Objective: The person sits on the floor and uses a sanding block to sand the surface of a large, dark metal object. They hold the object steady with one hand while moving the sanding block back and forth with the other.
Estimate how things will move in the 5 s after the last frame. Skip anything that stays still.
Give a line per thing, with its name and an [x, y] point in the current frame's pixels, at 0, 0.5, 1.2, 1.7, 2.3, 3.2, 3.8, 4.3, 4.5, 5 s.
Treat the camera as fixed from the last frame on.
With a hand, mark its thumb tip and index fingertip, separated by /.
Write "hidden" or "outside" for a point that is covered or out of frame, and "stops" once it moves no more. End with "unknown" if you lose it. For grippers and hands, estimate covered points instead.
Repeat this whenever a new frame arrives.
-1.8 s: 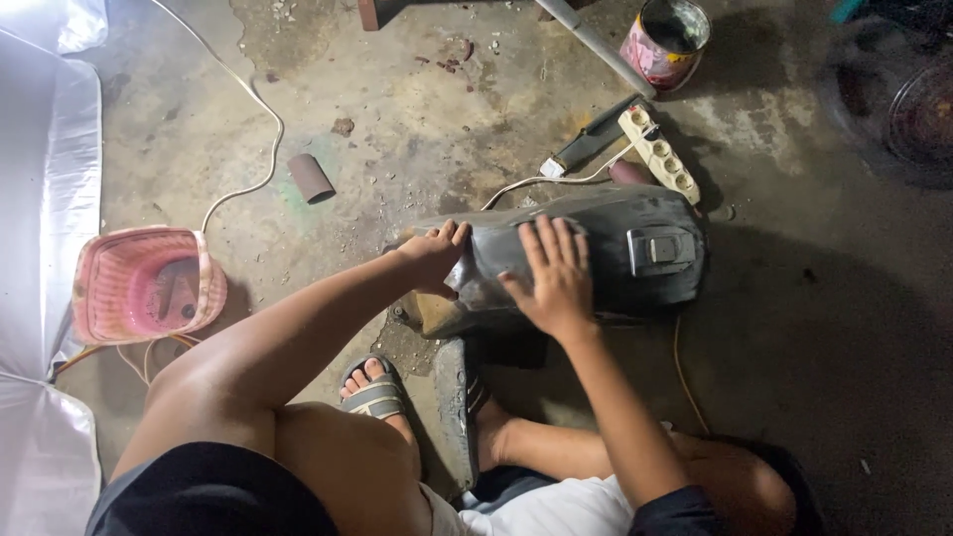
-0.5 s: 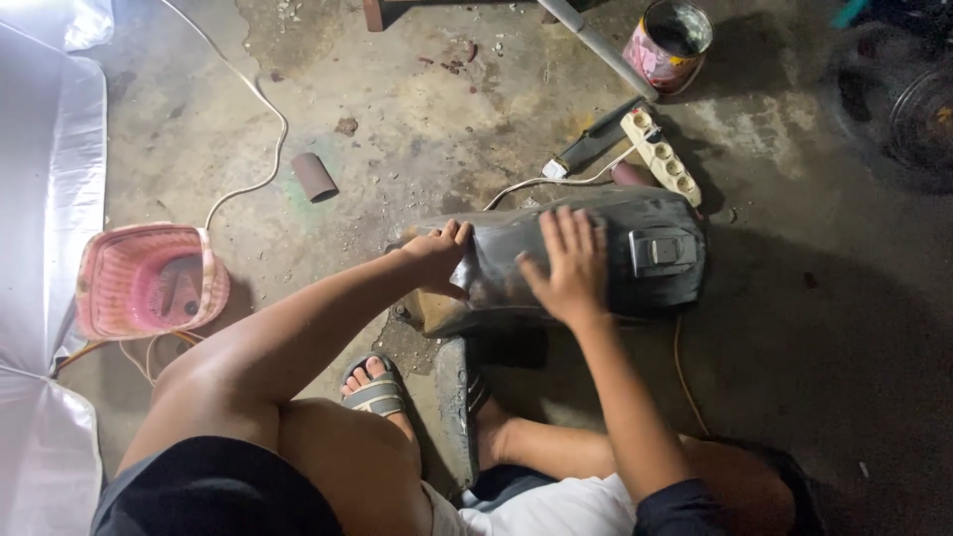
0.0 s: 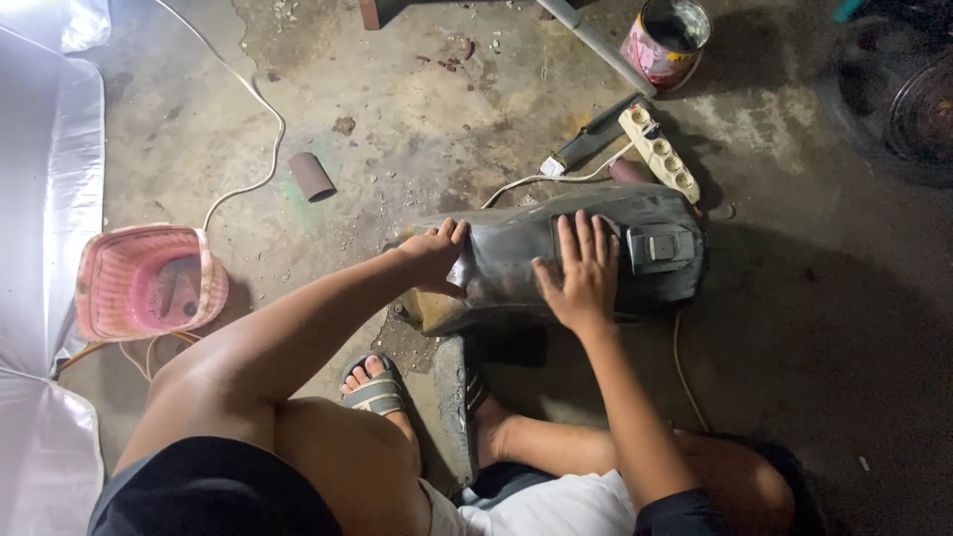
dark sandpaper sheet: [587, 241] [562, 287] [573, 317] [559, 222] [480, 255] [502, 237] [529, 247] [513, 242] [459, 242] [447, 250]
left hand: [457, 300]/[458, 221] [463, 296]/[473, 209] [477, 295]/[499, 209] [482, 299]/[477, 214] [422, 266]/[422, 205] [534, 255]/[524, 218] [583, 303]/[561, 238] [565, 284]/[541, 226] [517, 267]/[482, 217] [498, 271]/[464, 223]
right hand: [533, 265]/[561, 220] [510, 321]/[534, 271] [516, 333]/[568, 293] [497, 229]/[535, 200] [427, 290]/[453, 239] [538, 245]/[547, 212] [680, 248]/[654, 235] [681, 253]/[672, 243] [662, 252]/[659, 245] [621, 258]/[628, 249]

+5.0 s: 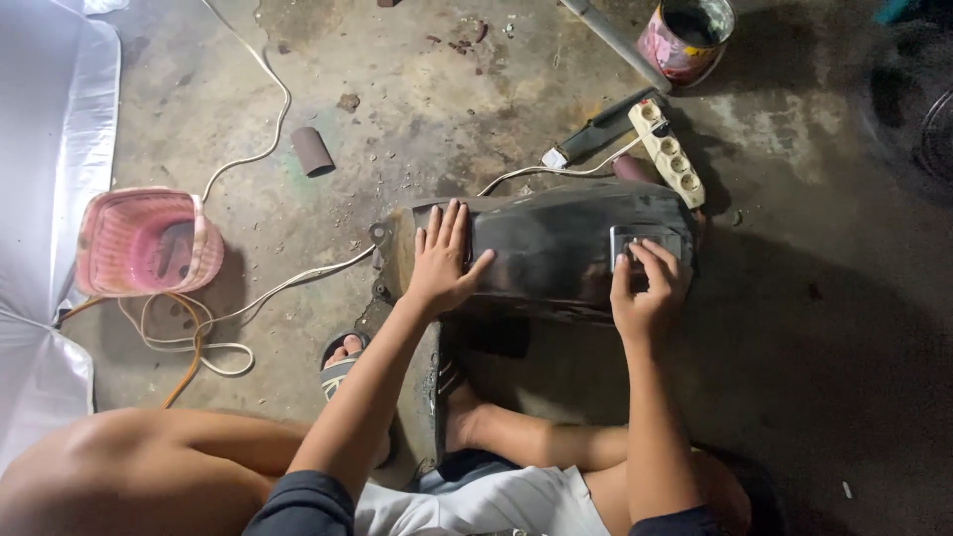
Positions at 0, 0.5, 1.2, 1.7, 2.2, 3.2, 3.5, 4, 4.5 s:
dark sandpaper sheet: [444, 232] [537, 217] [550, 217] [496, 226] [419, 223] [510, 215] [542, 227] [450, 217] [522, 231]
left hand: [492, 258]/[464, 206] [589, 284]/[573, 212] [594, 282]/[582, 216] [550, 282]/[532, 214] [469, 244]/[446, 195] [564, 278]/[544, 211] [596, 306]/[576, 227] [523, 259]/[475, 199] [580, 290]/[548, 213]
right hand: [619, 256]/[627, 247] [634, 251]/[639, 241] [641, 252]/[640, 248] [628, 256]/[628, 253] [621, 251]/[631, 244] [600, 255]/[641, 246] [604, 249]/[639, 244] [599, 253]/[639, 240] [618, 245]/[636, 238]

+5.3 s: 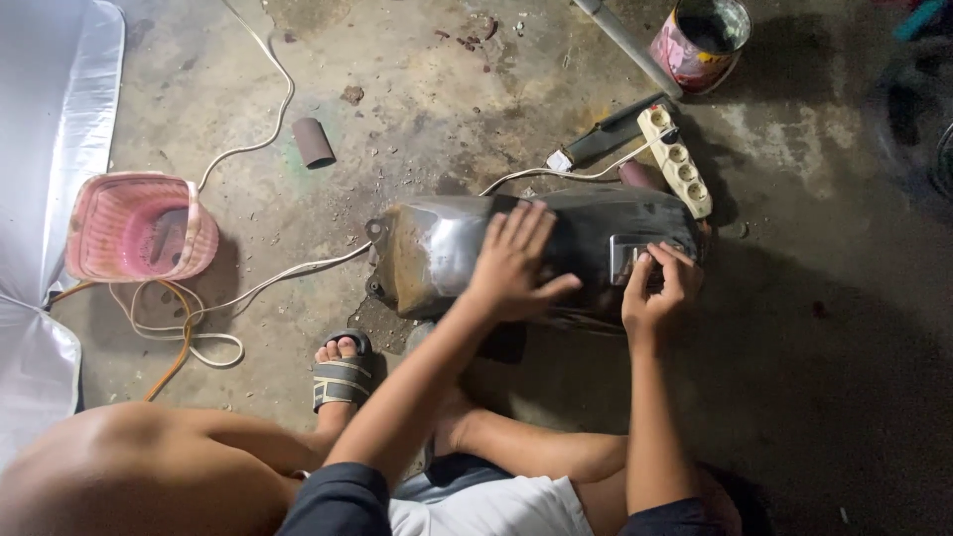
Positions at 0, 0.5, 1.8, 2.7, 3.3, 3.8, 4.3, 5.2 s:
dark sandpaper sheet: [520, 228] [474, 220] [430, 215] [420, 220] [482, 225] [447, 220] [517, 210] [557, 215]
left hand: [578, 286]/[550, 215] [542, 268]/[508, 198] [477, 227]/[451, 183] [467, 226]/[440, 187] [551, 278]/[518, 206] [510, 248]/[471, 194] [581, 267]/[549, 195] [606, 311]/[598, 216]

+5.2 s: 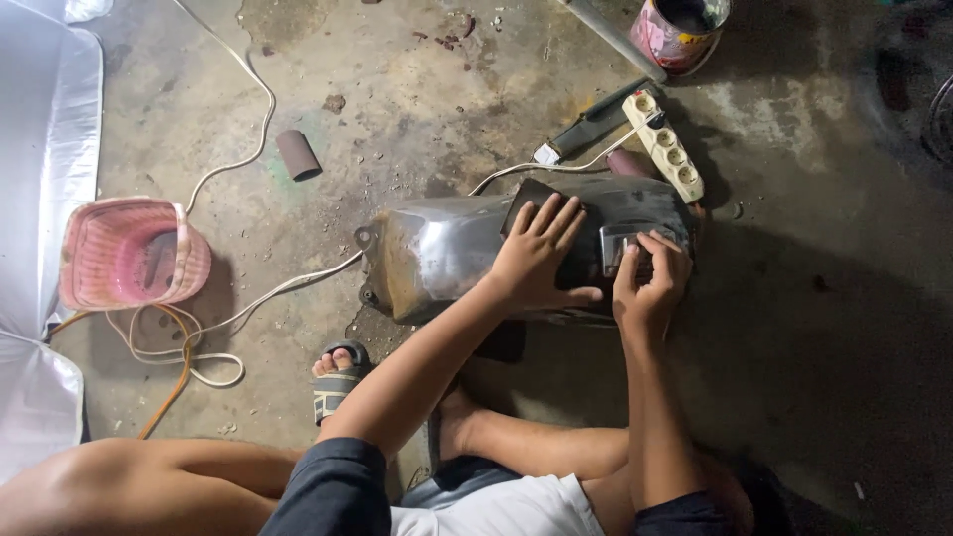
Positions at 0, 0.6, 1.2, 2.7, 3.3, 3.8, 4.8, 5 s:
dark sandpaper sheet: [541, 213] [553, 223] [539, 214] [479, 215] [460, 220] [443, 223] [444, 220] [512, 215]
left hand: [598, 306]/[582, 210] [602, 326]/[592, 225] [597, 304]/[572, 204] [555, 274]/[511, 195] [536, 264]/[496, 195] [519, 267]/[475, 201] [517, 270]/[473, 198] [581, 301]/[547, 202]

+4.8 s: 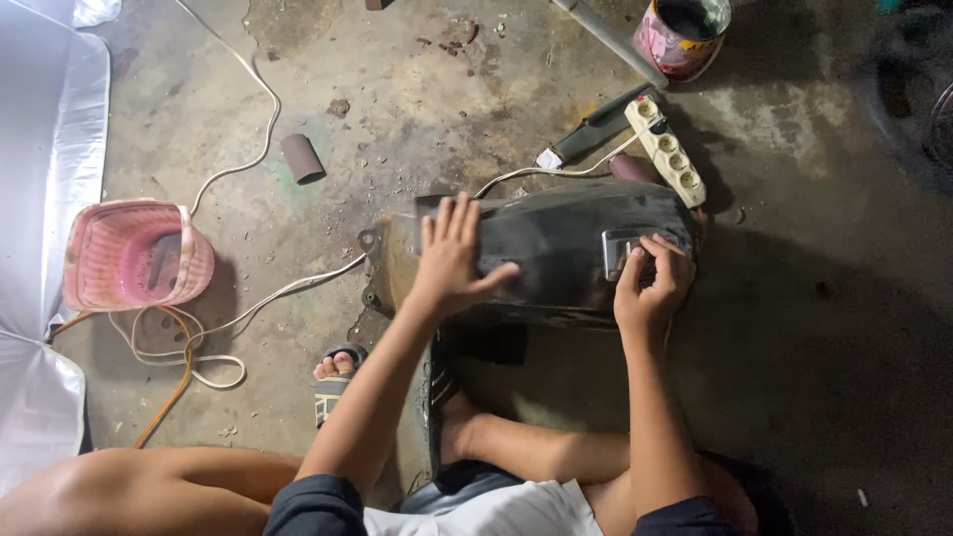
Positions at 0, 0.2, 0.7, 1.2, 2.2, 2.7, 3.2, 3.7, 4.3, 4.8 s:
dark sandpaper sheet: [447, 223] [515, 218] [540, 219] [552, 222] [577, 215] [585, 213] [574, 217] [468, 211] [554, 221] [415, 227]
left hand: [519, 274]/[476, 202] [584, 305]/[549, 206] [580, 323]/[576, 219] [607, 324]/[589, 222] [637, 296]/[613, 204] [649, 301]/[617, 203] [634, 309]/[601, 205] [536, 250]/[488, 189] [616, 303]/[585, 216] [463, 229]/[425, 200]

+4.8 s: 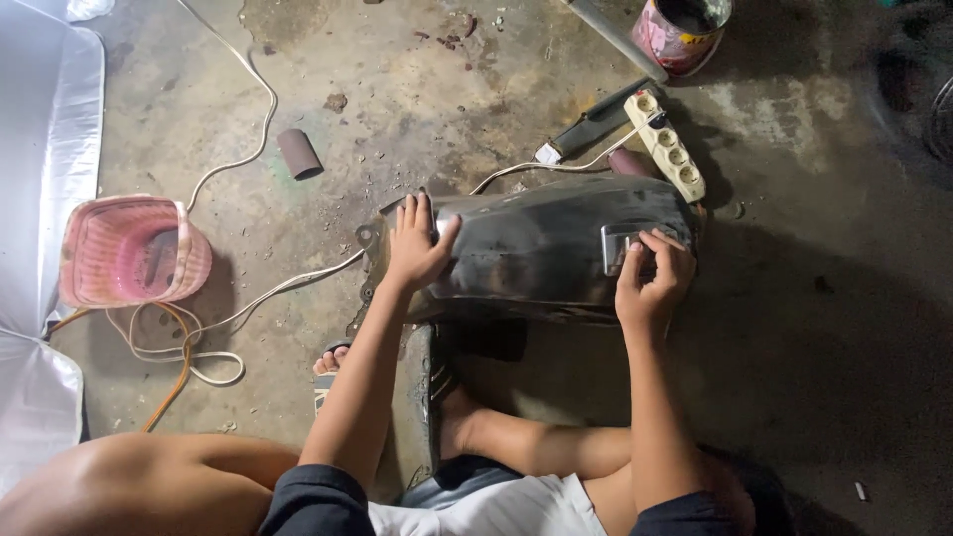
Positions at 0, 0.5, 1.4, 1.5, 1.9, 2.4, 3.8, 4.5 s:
dark sandpaper sheet: [412, 220] [423, 216] [411, 226] [419, 229] [428, 228] [416, 225] [432, 219] [501, 231]
left hand: [461, 222]/[423, 194] [491, 228]/[437, 182] [467, 213]/[412, 205] [492, 221]/[426, 205] [503, 230]/[438, 198] [478, 213]/[423, 197] [511, 229]/[449, 187] [562, 291]/[531, 218]

